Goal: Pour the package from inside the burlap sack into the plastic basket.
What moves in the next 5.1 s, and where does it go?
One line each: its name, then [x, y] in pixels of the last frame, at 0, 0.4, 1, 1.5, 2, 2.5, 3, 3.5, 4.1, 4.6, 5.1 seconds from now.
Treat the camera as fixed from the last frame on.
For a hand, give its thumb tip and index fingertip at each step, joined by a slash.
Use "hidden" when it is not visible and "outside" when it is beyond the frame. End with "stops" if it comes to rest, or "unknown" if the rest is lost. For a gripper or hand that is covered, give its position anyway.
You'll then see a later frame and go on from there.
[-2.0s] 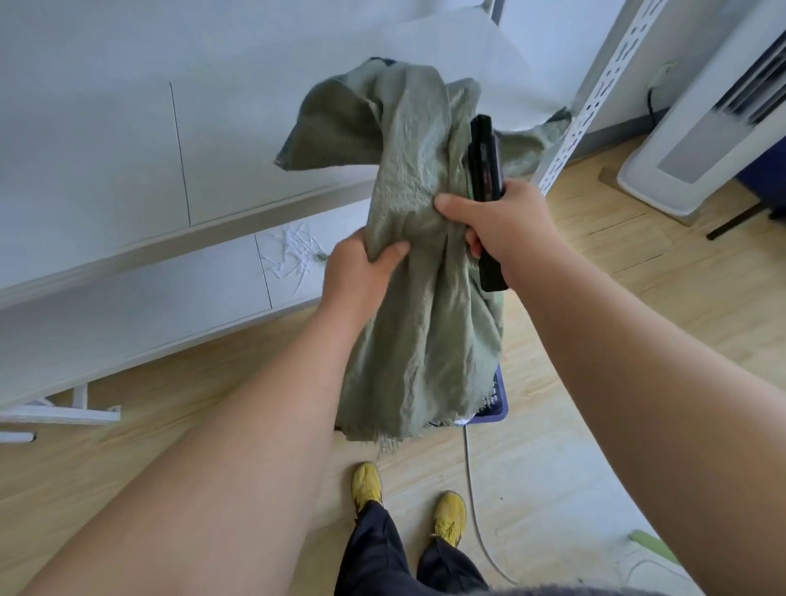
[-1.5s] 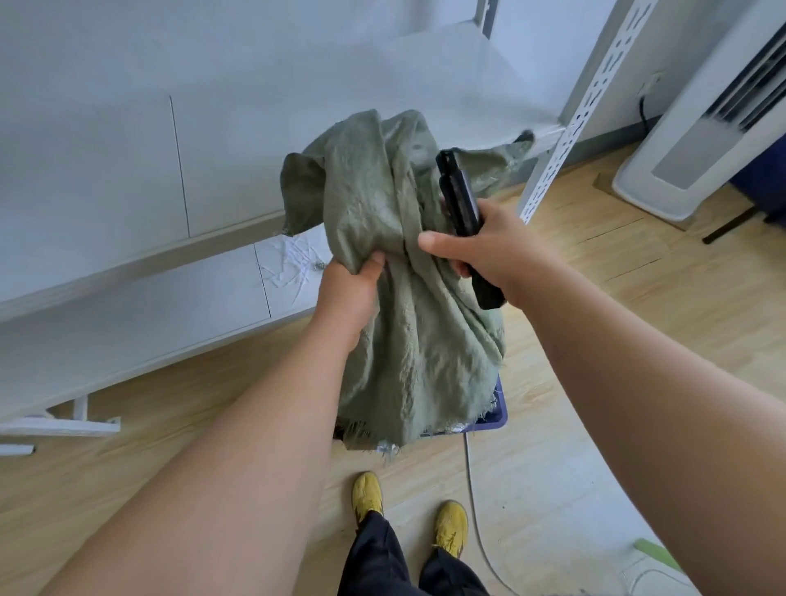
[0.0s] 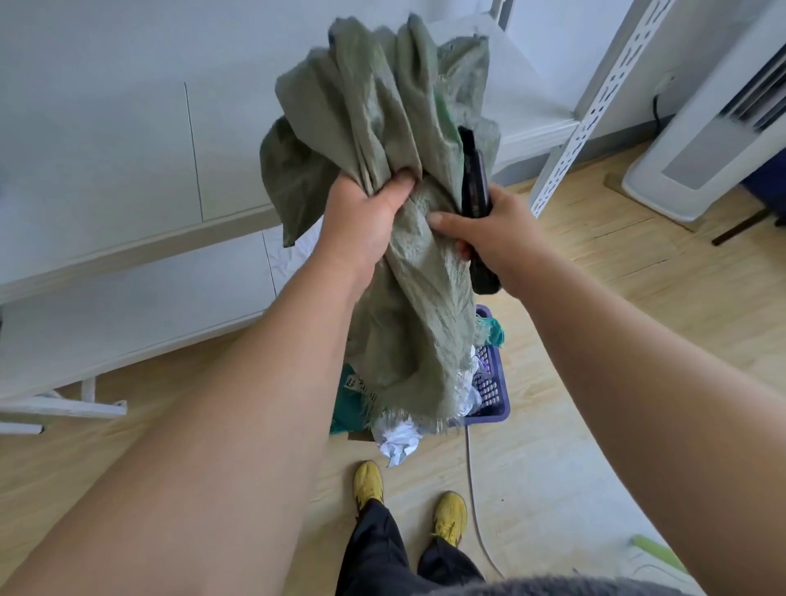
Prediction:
green woven sack: [399, 203] [398, 206] [375, 211] [375, 228] [397, 229] [407, 181] [449, 121] [463, 135] [429, 170] [411, 195] [455, 192]
black utility knife: [478, 211] [469, 241] [458, 215] [475, 246] [520, 248] [601, 126] outside outside outside [528, 210] [535, 157]
crinkled silver mailer: [467, 387] [465, 384] [449, 390] [453, 390] [460, 391] [491, 412] [510, 453] [471, 481] [452, 507] [485, 433] [524, 403]
teal plastic mailer: [350, 403] [355, 399] [364, 403] [352, 407] [338, 399] [348, 426] [363, 463] [316, 471] [301, 483] [338, 421] [405, 399]
crumpled pale gray mailer: [398, 439] [401, 429] [402, 421] [407, 435] [408, 446] [431, 456] [444, 470] [410, 504] [390, 538] [430, 485] [470, 442]
left hand: [412, 172]/[399, 157] [411, 188]/[402, 172] [423, 295]/[410, 288] [400, 298]/[389, 283] [369, 182]/[368, 173] [395, 74]/[372, 35] outside outside [522, 149]/[443, 53] [353, 139]/[354, 151] [498, 252]/[439, 227]
right hand: [425, 220]/[451, 213] [422, 242]/[441, 237] [421, 226]/[443, 231] [434, 253]/[456, 251] [474, 228]/[495, 245] [548, 115]/[556, 116] outside outside outside [463, 219]/[502, 184] [488, 145]/[514, 156]

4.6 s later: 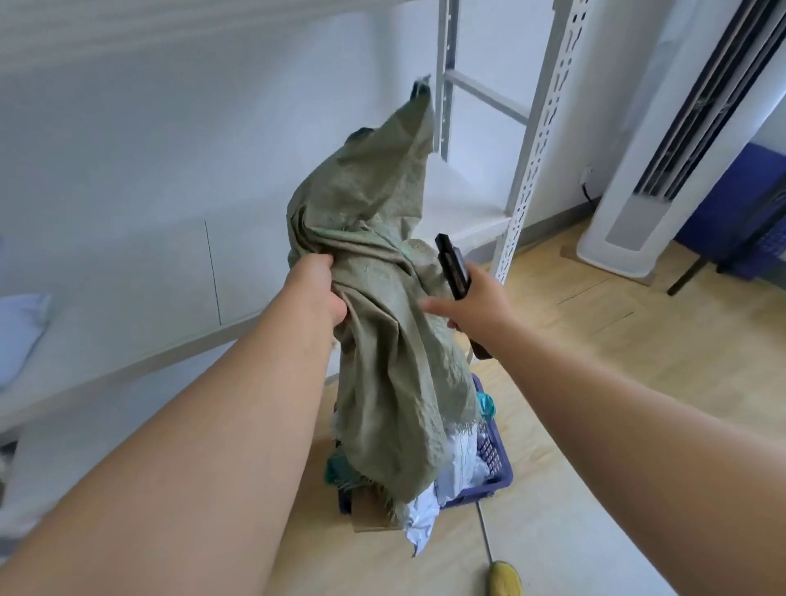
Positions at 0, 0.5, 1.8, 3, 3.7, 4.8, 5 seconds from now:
green woven sack: [381, 289] [411, 283] [364, 271] [349, 305] [335, 292] [327, 303] [323, 309]
black utility knife: [461, 290] [460, 255] [448, 238] [431, 292] [423, 275] [408, 283] [423, 321]
crinkled silver mailer: [461, 465] [486, 435] [465, 417] [459, 426] [463, 428] [473, 430] [473, 430]
teal plastic mailer: [341, 469] [415, 427] [387, 416] [378, 449] [399, 452] [407, 461] [397, 468]
crumpled pale gray mailer: [421, 516] [448, 472] [429, 451] [420, 454] [425, 462] [428, 445] [427, 447]
left hand: [337, 257]/[339, 263] [447, 321]/[406, 308] [364, 277]/[341, 284] [350, 294]/[344, 294] [348, 292]/[334, 293] [364, 329]/[343, 337] [364, 322]/[343, 326]
right hand: [416, 301]/[441, 275] [427, 252]/[446, 257] [428, 256]/[428, 248] [405, 305]/[414, 301] [405, 279]/[409, 274] [380, 301]/[378, 290] [401, 345]/[399, 324]

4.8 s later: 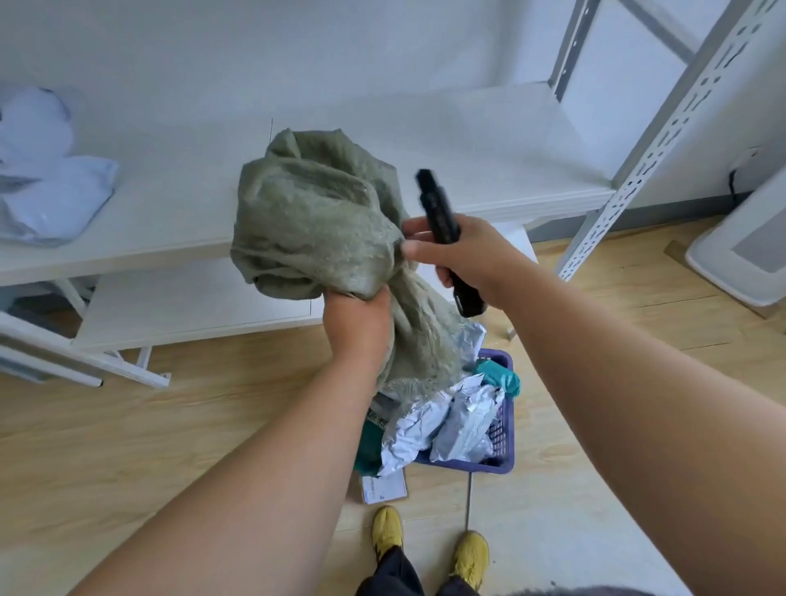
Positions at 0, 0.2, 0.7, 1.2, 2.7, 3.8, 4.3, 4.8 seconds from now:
green woven sack: [350, 240] [347, 245] [328, 193] [334, 207] [343, 210] [308, 219] [282, 202] [265, 181]
black utility knife: [447, 242] [456, 290] [473, 219] [456, 219] [461, 208] [422, 201] [441, 207] [440, 301]
large gray labeled mailer: hidden hidden hidden hidden [426, 395] [412, 398] [391, 384] [383, 384]
teal plastic mailer: [371, 446] [364, 444] [390, 427] stops
crumpled pale gray mailer: [414, 426] [414, 426] [422, 415] [429, 421] hidden hidden hidden hidden
left hand: [385, 280]/[362, 283] [385, 273]/[365, 270] [388, 217]/[367, 207] [362, 208]/[340, 211] [380, 214]/[356, 221] [349, 241]/[332, 244] [310, 202]/[291, 209] [304, 183]/[300, 192]
right hand: [407, 255]/[410, 241] [421, 310]/[428, 284] [440, 219]/[448, 220] [417, 223]/[430, 231] [424, 225]/[447, 228] [381, 216]/[405, 206] [391, 218]/[412, 204] [404, 302]/[414, 286]

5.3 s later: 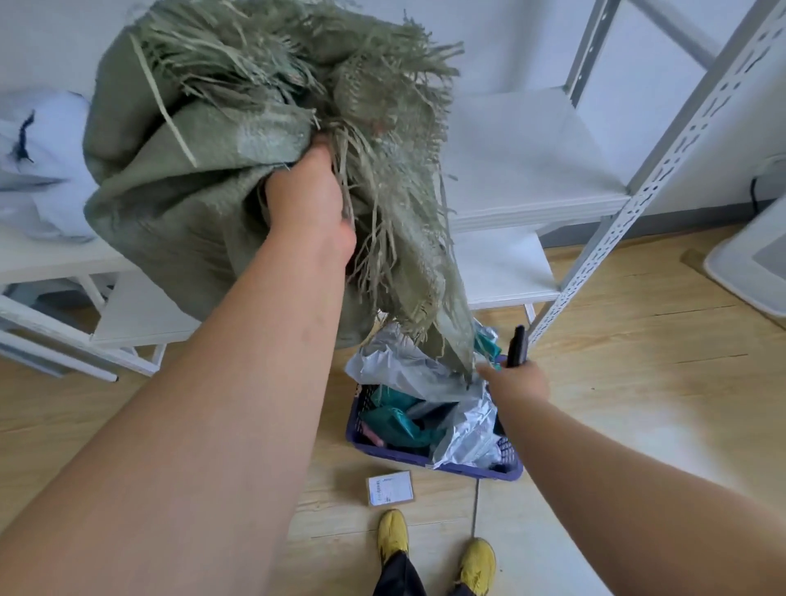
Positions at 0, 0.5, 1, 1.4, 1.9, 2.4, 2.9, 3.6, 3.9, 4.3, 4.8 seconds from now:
green woven sack: [282, 147] [262, 170] [251, 214] [250, 245] [287, 311] [364, 343] [304, 369] [322, 376] [320, 358] [330, 359] [339, 346]
black utility knife: [515, 369] [494, 351] [452, 266] [452, 257] [460, 252] [463, 278] [539, 254] [504, 257] [511, 249] [494, 267] [467, 329]
large gray labeled mailer: [408, 366] [416, 353] [415, 338] [440, 325] [468, 313] [473, 342] [476, 298] [468, 324] [446, 307] [433, 304] [434, 367]
left hand: [329, 136]/[328, 145] [284, 163]/[284, 170] [287, 218]/[281, 234] [257, 202]/[284, 244] [313, 283]/[290, 267] [299, 291]/[302, 289] [261, 343]/[243, 337] [289, 334]/[279, 325] [328, 288]/[272, 312] [338, 296]/[331, 297] [342, 299]/[342, 293]
right hand: [478, 363]/[497, 373] [478, 346]/[482, 347] [435, 274]/[434, 267] [427, 270]/[422, 257] [454, 263]/[439, 258] [440, 291]/[451, 297] [505, 242]/[518, 250] [467, 238]/[495, 269] [469, 250]/[492, 261] [460, 272]/[484, 283] [446, 342]/[451, 325]

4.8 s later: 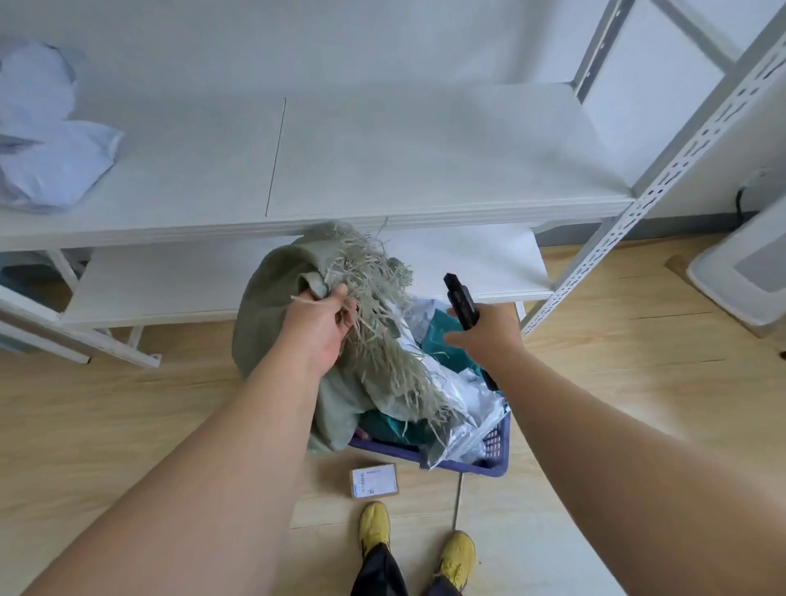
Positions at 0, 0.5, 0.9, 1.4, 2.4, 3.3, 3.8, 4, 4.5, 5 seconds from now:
green woven sack: [338, 338] [337, 325] [341, 339] [286, 341] [236, 366] [141, 369] [1, 386] [55, 406] [220, 463] [262, 463]
black utility knife: [470, 326] [443, 350] [449, 321] [547, 310] [497, 377] [341, 427] [276, 411] [300, 440] [352, 485] [379, 474]
large gray labeled mailer: [430, 362] [410, 324] [499, 364] [471, 315] [456, 372] stops
left hand: [343, 289]/[344, 283] [325, 277]/[327, 265] [275, 285]/[273, 279] [247, 308]/[215, 313] [233, 337]/[184, 333] [56, 350]/outside [60, 370]/[21, 360] [133, 414]/[106, 404] [265, 488]/[249, 475] [332, 489]/[325, 471]
right hand: [449, 338]/[453, 321] [444, 365]/[442, 362] [453, 337]/[449, 331] [520, 291]/[529, 305] [476, 366]/[484, 372] [309, 422]/[318, 414] [244, 412]/[255, 402] [272, 442]/[281, 431] [346, 500]/[346, 491] [382, 485]/[385, 465]

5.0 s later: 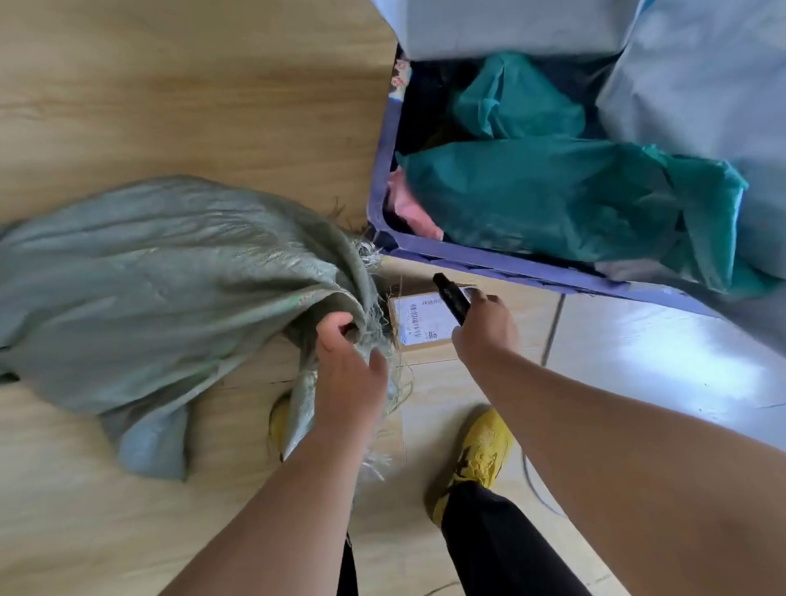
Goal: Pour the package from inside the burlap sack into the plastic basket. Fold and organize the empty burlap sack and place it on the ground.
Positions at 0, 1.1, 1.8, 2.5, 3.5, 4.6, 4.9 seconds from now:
green woven sack: [184, 301] [70, 368] hidden hidden hidden hidden hidden
black utility knife: [459, 307] [483, 360] hidden hidden hidden hidden hidden
small labeled cardboard box: [430, 318] [377, 338] outside outside outside hidden hidden
left hand: [376, 348]/[353, 311] [310, 374]/[285, 349] unknown
right hand: [471, 330]/[468, 290] [447, 395]/[494, 311] unknown

